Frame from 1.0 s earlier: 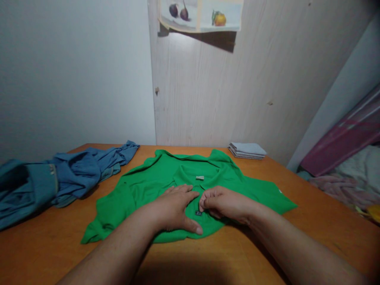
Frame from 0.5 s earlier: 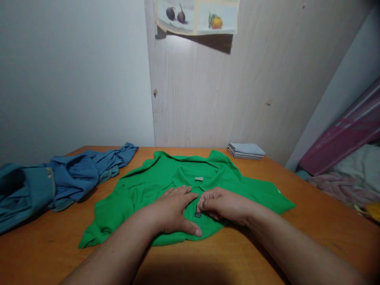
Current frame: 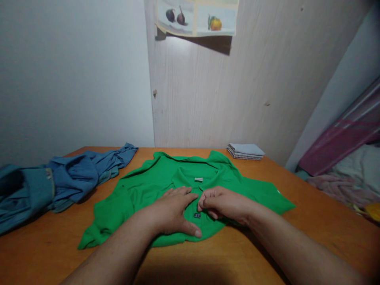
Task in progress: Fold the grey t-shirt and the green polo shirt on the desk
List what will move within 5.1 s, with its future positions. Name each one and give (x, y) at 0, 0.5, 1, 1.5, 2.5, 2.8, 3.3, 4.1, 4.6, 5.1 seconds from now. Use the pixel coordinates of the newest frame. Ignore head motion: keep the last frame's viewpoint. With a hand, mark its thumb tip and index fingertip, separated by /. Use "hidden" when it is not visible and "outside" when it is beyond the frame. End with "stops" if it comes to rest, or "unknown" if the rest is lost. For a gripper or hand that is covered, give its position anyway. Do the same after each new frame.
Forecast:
green polo shirt: (187, 192) (186, 190) (190, 193) (193, 191) (187, 199) (186, 200) (187, 200) (189, 201) (188, 200) (184, 201)
right hand: (202, 205)/(200, 212) (217, 171)/(218, 180) (225, 167)/(226, 175) (230, 165)/(233, 173) (223, 179)/(224, 177) (226, 184)/(225, 180) (227, 174)/(227, 178) (223, 196)/(224, 187) (231, 195)/(230, 194) (225, 179)/(224, 181)

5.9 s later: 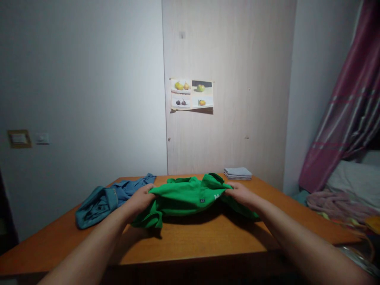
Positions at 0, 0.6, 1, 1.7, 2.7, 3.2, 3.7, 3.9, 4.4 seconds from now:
green polo shirt: (189, 199) (196, 164) (200, 170) (202, 230) (191, 212) (191, 215) (195, 216) stops
left hand: (161, 193)/(159, 195) (166, 137)/(166, 134) (162, 121)/(145, 99) (161, 215)/(152, 185) (174, 215)/(167, 206) (176, 223)/(167, 212) (176, 222)/(167, 211) unknown
right hand: (222, 192)/(222, 193) (231, 138)/(229, 139) unknown

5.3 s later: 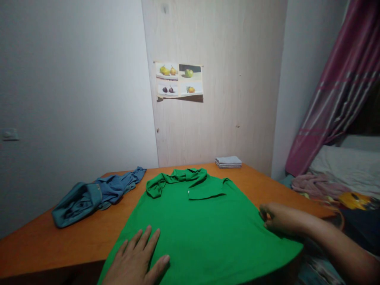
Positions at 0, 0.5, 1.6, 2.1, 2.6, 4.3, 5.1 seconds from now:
green polo shirt: (199, 226) (190, 229) (190, 215) (198, 210) (205, 209) (191, 203) (186, 205)
left hand: (167, 256)/(159, 232) (163, 234)/(155, 234) (183, 199)/(180, 202) (184, 193)/(183, 193) (187, 193)/(183, 187) (186, 194)/(181, 188) (164, 190)/(161, 184)
right hand: (268, 225)/(264, 221) (225, 216)/(231, 215) (203, 211)/(204, 204) (215, 178)/(214, 179) (227, 170)/(225, 171) (187, 169)/(189, 167) (187, 176)/(190, 181)

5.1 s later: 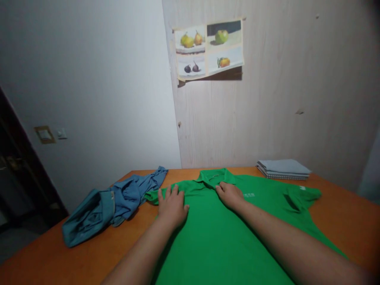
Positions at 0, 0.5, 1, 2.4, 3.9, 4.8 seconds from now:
green polo shirt: (217, 234) (211, 231) (212, 222) (217, 217) (211, 223) (212, 226)
left hand: (186, 206)/(183, 196) (154, 185)/(152, 189) (192, 172)/(189, 178) unknown

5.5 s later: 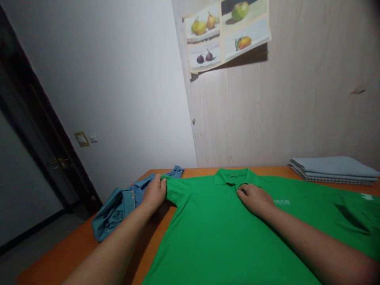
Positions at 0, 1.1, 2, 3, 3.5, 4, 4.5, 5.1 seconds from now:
green polo shirt: (233, 233) (233, 226) (244, 224) stops
left hand: (165, 180)/(164, 182) (219, 187)/(220, 188) (233, 182)/(233, 186) (231, 182)/(234, 186) (236, 189)/(240, 188) (234, 188)/(237, 185) (232, 188)/(233, 183) (237, 188)/(239, 185)
right hand: (239, 191)/(240, 193) (239, 190)/(239, 192) (246, 188)/(241, 176) (250, 182)/(245, 181) (249, 182)/(245, 178) (249, 189)/(243, 184) (241, 188)/(237, 184) (248, 186)/(244, 185)

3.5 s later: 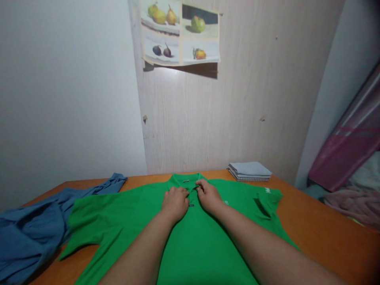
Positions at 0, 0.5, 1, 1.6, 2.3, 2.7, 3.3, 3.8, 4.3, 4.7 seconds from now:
left hand: (186, 199)/(190, 197) (185, 198)/(188, 194) (182, 198)/(184, 192) (187, 198)/(189, 193) (194, 197)/(192, 194) (195, 198)/(191, 193) (193, 199)/(192, 192) (189, 198)/(191, 194) (173, 191)/(175, 190) (176, 192)/(177, 192)
right hand: (199, 189)/(195, 185) (198, 197)/(193, 191) (191, 197)/(188, 193) (198, 194)/(195, 192) (204, 192)/(202, 185) (204, 186)/(201, 183) (194, 193)/(192, 188) (190, 199)/(189, 190) stops

